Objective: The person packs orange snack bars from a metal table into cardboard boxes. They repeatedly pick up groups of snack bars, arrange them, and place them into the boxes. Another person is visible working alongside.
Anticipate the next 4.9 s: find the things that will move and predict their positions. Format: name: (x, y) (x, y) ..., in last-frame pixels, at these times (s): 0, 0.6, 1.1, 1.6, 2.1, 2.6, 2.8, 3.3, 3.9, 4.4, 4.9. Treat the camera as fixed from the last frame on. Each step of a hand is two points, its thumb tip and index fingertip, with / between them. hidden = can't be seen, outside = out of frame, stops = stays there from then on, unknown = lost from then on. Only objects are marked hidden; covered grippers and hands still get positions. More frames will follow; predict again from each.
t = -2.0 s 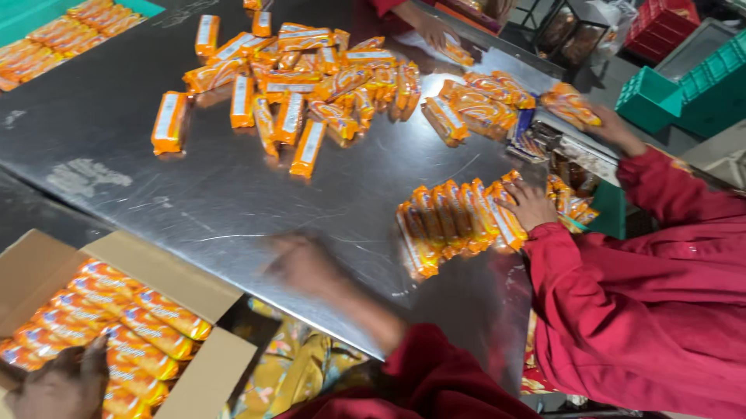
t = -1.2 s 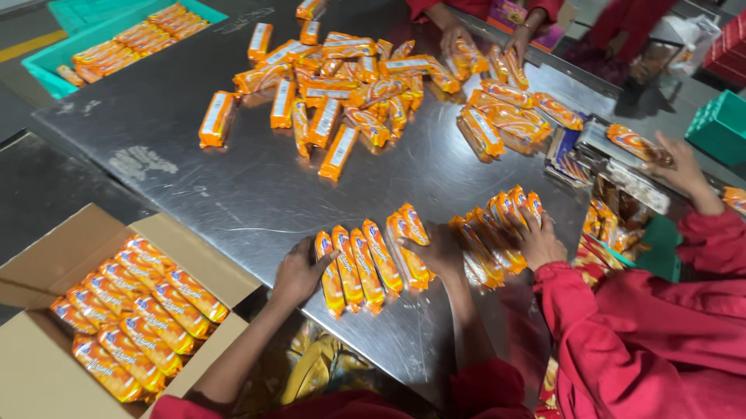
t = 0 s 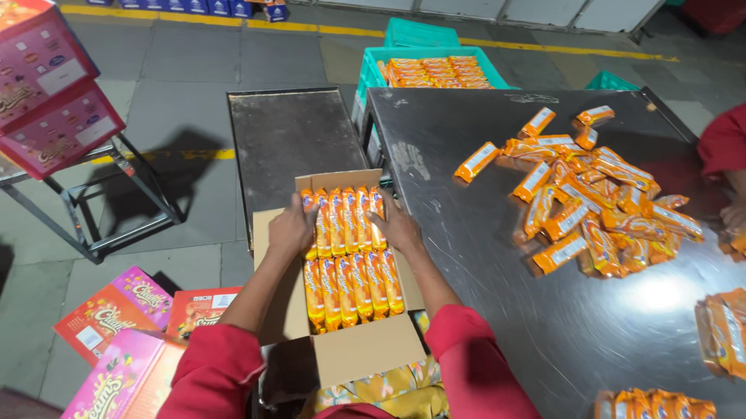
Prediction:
open cardboard box filled with snack bars: (346, 270) (346, 270) (346, 268) (310, 165) (317, 120) stops
pink and orange printed cardboard box: (128, 384) (128, 384) (128, 384) outside (85, 380) (336, 301) (334, 283) (353, 264) stops
row of orange snack bars: (344, 221) (357, 217) (310, 101) stops
row of orange snack bars: hidden hidden hidden hidden hidden (607, 399) (607, 399) (607, 399) (607, 399) (579, 388) (570, 384)
left hand: (318, 205)/(298, 197) (331, 203)/(314, 205) (262, 295)/(255, 288) (157, 342)/(123, 346) (109, 342)/(96, 383) (317, 316)/(293, 277) (265, 285)/(256, 246) (291, 253)/(300, 247) (313, 258)/(289, 235) (476, 377)/(478, 341) (536, 359)/(516, 319)
right hand: (367, 216)/(380, 185) (382, 216)/(387, 197) (351, 370)/(363, 316) (329, 230)/(321, 195) (341, 287)/(355, 249) (385, 295)/(394, 250) (395, 275)/(404, 235) (394, 280)/(395, 276) (390, 363)/(380, 327) outside outside

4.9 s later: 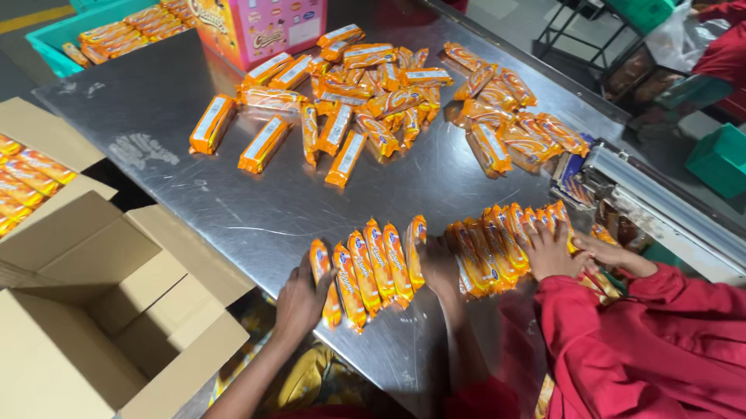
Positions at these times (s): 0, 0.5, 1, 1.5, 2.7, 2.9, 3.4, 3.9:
row of orange snack bars: (369, 270) (329, 255) (108, 309) (157, 338) stops
row of orange snack bars: (487, 250) (487, 250) (487, 250) (487, 250) (330, 270) (329, 247) (153, 233) (55, 294)
left hand: (335, 271)/(307, 250) (308, 280)/(264, 248) (70, 347)/outside (88, 392)/(86, 385) (311, 271)/(270, 256) (293, 283)/(254, 254) (134, 287)/(25, 281) (41, 326)/outside
right hand: (461, 244)/(475, 221) (347, 269)/(377, 235) (177, 290)/(180, 245) (190, 301)/(181, 260) (344, 265)/(373, 238) (339, 269)/(362, 239) (203, 240)/(226, 195) (111, 268)/(123, 228)

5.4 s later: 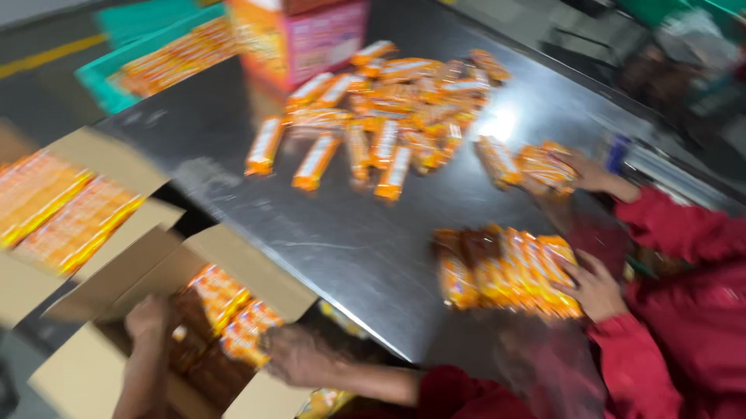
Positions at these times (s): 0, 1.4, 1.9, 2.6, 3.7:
row of orange snack bars: (478, 268) (395, 280) (192, 365) (231, 359) (242, 324)
small bunch of orange snack bars: hidden hidden hidden (383, 165) (379, 219)
left hand: (177, 305)/(168, 304) (375, 303)/(325, 274) (155, 397)/(110, 392) (202, 348)/(198, 349) (387, 238)/(371, 200)
right hand: (260, 378)/(249, 345) (408, 288)/(438, 251) (241, 319)/(225, 293) (208, 347)/(204, 323) (408, 248)/(414, 229)

